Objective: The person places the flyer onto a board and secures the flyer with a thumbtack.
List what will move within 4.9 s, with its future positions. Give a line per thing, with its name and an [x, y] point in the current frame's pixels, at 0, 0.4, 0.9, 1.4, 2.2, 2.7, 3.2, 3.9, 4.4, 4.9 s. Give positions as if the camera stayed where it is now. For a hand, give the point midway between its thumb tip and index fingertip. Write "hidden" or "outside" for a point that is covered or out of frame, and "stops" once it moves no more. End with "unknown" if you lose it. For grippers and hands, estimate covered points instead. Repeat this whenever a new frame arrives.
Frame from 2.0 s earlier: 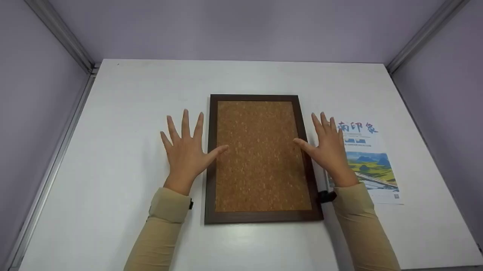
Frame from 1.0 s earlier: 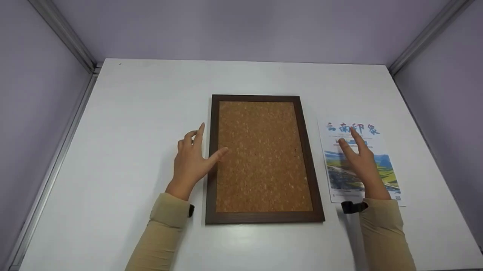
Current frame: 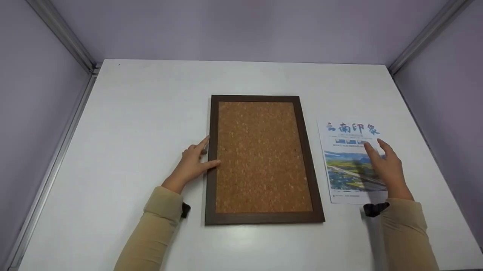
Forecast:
colorful landscape flyer: [361, 160] [361, 160] [361, 160] [357, 160] [358, 154] [352, 153] stops
left hand: [216, 146] [215, 148] [216, 149] [216, 150] [216, 150] [216, 151] [232, 151] [253, 144] [269, 145] [280, 145]
right hand: [372, 141] [378, 150] [379, 161] [382, 161] [383, 155] [378, 153] [381, 153] [382, 153] [385, 150] [385, 150]

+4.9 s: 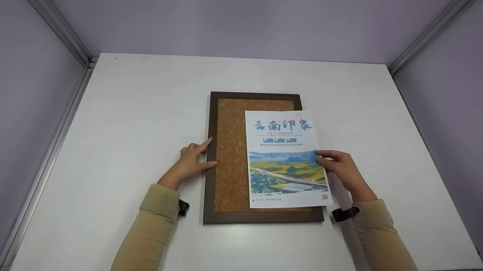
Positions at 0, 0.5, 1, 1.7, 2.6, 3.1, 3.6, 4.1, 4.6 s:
left hand: [215, 149] [224, 149] [231, 148] [236, 148] [237, 149] [237, 149] [236, 148] [216, 149] [202, 150]

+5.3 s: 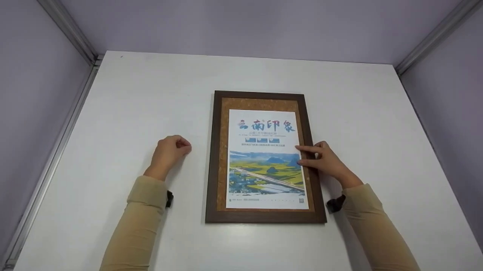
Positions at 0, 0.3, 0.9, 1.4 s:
small dark thumbtack: [183, 145] [199, 136] [227, 125] [241, 118]
left hand: [191, 146] [208, 137] [233, 126] [247, 118]

